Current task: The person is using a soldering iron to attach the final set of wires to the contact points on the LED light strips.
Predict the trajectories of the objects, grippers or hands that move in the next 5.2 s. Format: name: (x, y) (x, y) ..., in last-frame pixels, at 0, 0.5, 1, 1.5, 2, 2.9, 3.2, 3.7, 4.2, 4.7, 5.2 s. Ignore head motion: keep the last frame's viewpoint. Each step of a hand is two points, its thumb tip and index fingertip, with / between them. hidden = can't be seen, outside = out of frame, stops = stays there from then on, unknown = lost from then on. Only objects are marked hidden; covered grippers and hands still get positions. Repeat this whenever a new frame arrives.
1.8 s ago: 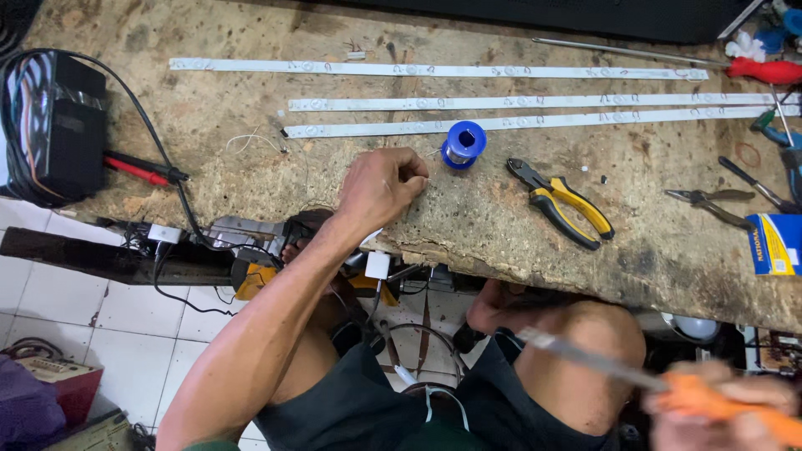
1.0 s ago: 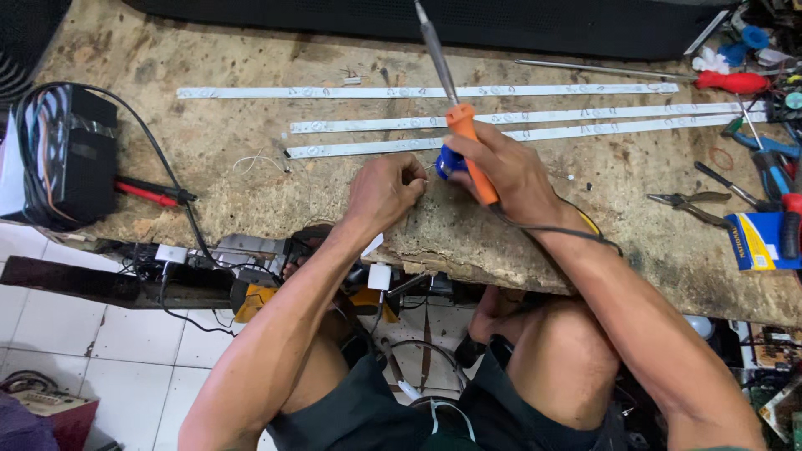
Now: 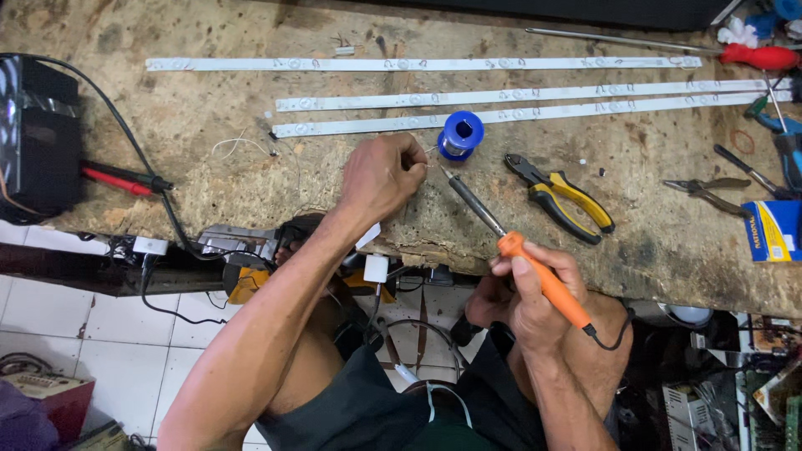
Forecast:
orange-handled soldering iron: (511, 244) (504, 243) (502, 242) (499, 240) (502, 242) (502, 241) (531, 242) (524, 237) (514, 243) (505, 242) (504, 240)
short thin wire: (417, 158) (416, 162) (416, 162) (415, 162) (415, 162) (415, 161) (419, 162) (424, 173) (421, 160) stops
right hand: (517, 262)/(526, 246) (508, 264)/(521, 247) (506, 262)/(520, 245) (505, 260)/(519, 244) (507, 261)/(523, 245) (510, 259)/(522, 244) (542, 260)/(551, 244) (533, 259)/(544, 239) (523, 264)/(535, 245) (514, 263)/(526, 245) (511, 260)/(525, 243)

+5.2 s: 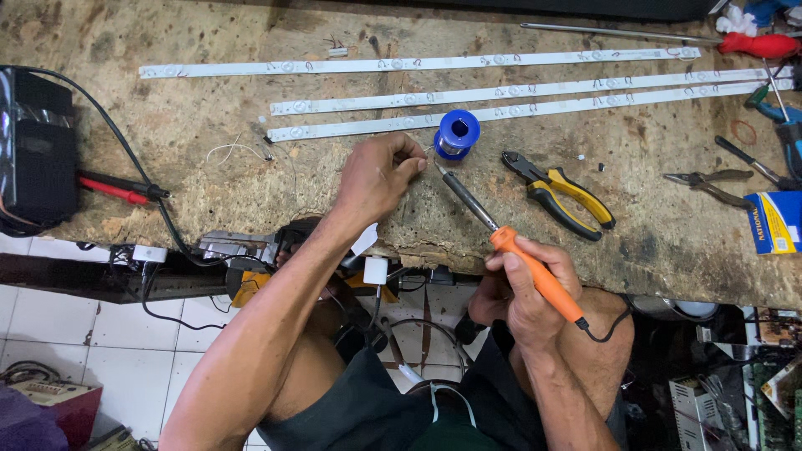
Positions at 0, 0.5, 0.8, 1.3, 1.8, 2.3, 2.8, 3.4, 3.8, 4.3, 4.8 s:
orange-handled soldering iron: (503, 238) (499, 237) (502, 238) (499, 236) (504, 238) (510, 239) (536, 250) (559, 261) (556, 261) (564, 258) (541, 243)
short thin wire: (420, 158) (420, 158) (419, 157) (420, 157) (419, 156) (419, 154) (372, 136) hidden hidden hidden hidden
left hand: (423, 163)/(424, 161) (424, 162)/(424, 160) (423, 162)/(424, 160) (424, 160)/(425, 158) (423, 158)/(424, 158) (421, 155)/(422, 153) (375, 136)/(372, 140) (425, 150)/(412, 154) (414, 143)/(411, 147) (427, 143)/(416, 155) (404, 162)/(412, 163)
right hand: (511, 259)/(524, 240) (504, 257)/(518, 240) (507, 257)/(521, 239) (504, 256)/(518, 238) (508, 256)/(522, 238) (520, 258)/(531, 240) (555, 273)/(560, 253) (578, 282)/(580, 263) (575, 281)/(577, 262) (584, 276)/(586, 260) (558, 260)/(562, 243)

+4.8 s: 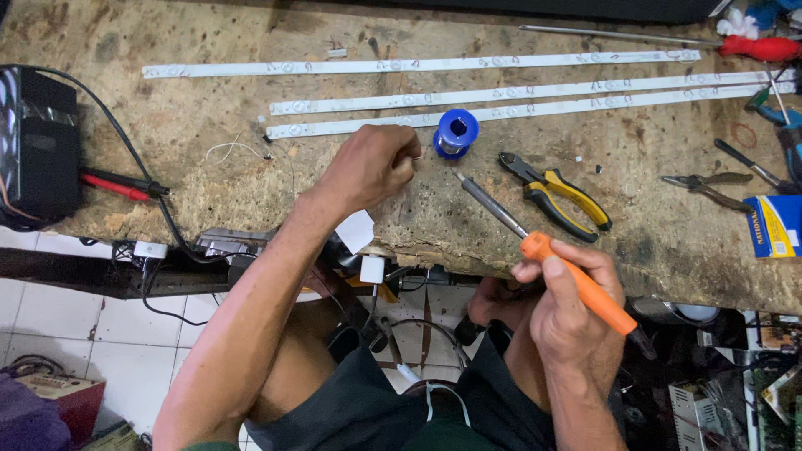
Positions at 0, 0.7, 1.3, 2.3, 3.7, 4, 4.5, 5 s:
orange-handled soldering iron: (535, 246) (510, 238) (508, 236) (499, 234) (510, 238) (526, 242) (522, 240) (512, 237)
left hand: (402, 164)/(409, 165) (416, 163)/(419, 164) (418, 159)/(419, 160) (421, 158)/(420, 158) (420, 156)/(425, 155) (419, 160)/(419, 160) (417, 163)/(418, 157) (421, 154)/(425, 155)
right hand: (551, 263)/(557, 246) (521, 259)/(530, 241) (519, 259)/(529, 240) (507, 254)/(519, 238) (517, 256)/(527, 240) (537, 262)/(548, 245) (536, 260)/(538, 245) (524, 257)/(533, 239)

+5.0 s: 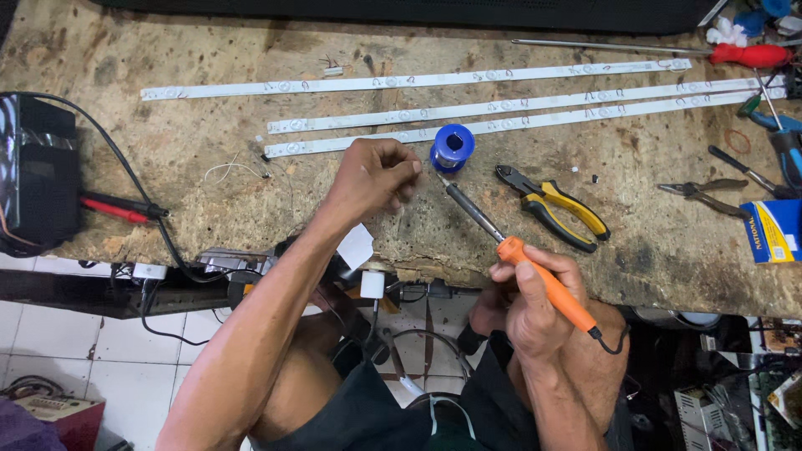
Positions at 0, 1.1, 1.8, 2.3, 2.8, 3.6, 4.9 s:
orange-handled soldering iron: (511, 249) (504, 246) (497, 243) (500, 244) (496, 242) (503, 174) (448, 219)
short thin wire: (419, 169) (422, 165) (424, 163) (424, 163) (425, 163) (374, 145) (388, 146)
left hand: (418, 168)/(422, 169) (420, 165)/(422, 171) (421, 163)/(423, 168) (422, 164)/(424, 167) (424, 164)/(424, 169) (376, 152)/(378, 149) (383, 144)/(383, 144)
right hand: (524, 270)/(532, 251) (514, 266)/(524, 250) (504, 262)/(518, 245) (506, 264)/(519, 247) (502, 262)/(515, 246) (478, 222)/(485, 189) (450, 235)/(452, 224)

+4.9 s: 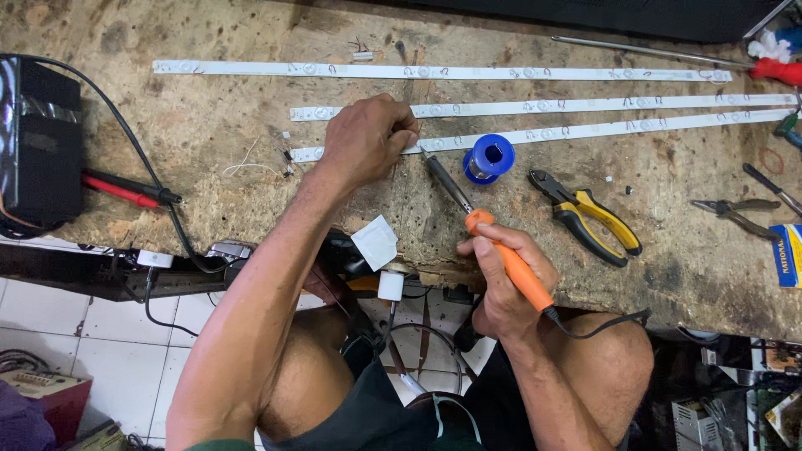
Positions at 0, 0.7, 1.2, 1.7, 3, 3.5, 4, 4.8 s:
right hand: (481, 241)/(483, 229) (475, 239)/(479, 226) (473, 238)/(478, 225) (470, 237)/(473, 226) (471, 238)/(473, 227) (472, 239)/(476, 228) (490, 249)/(493, 234) (493, 254)/(498, 238)

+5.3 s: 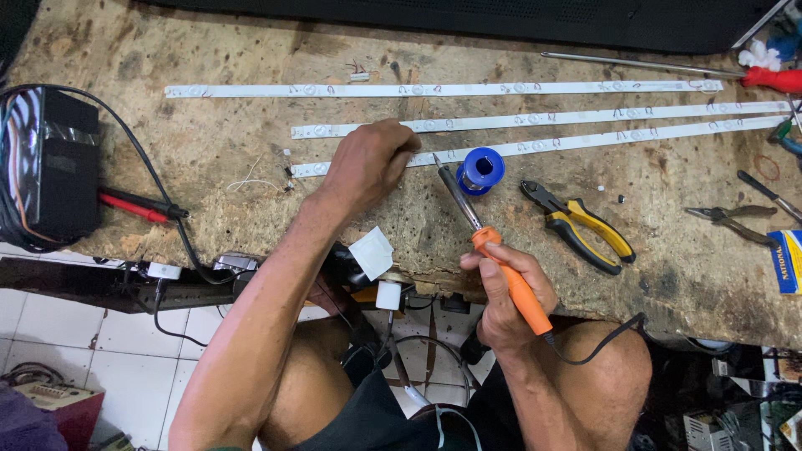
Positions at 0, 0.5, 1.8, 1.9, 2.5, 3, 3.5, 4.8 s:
right hand: (488, 263)/(492, 249) (487, 264)/(493, 247) (481, 263)/(490, 242) (480, 264)/(490, 243) (481, 265)/(490, 245) (478, 264)/(485, 244) (472, 262)/(476, 246) (468, 254)/(472, 240)

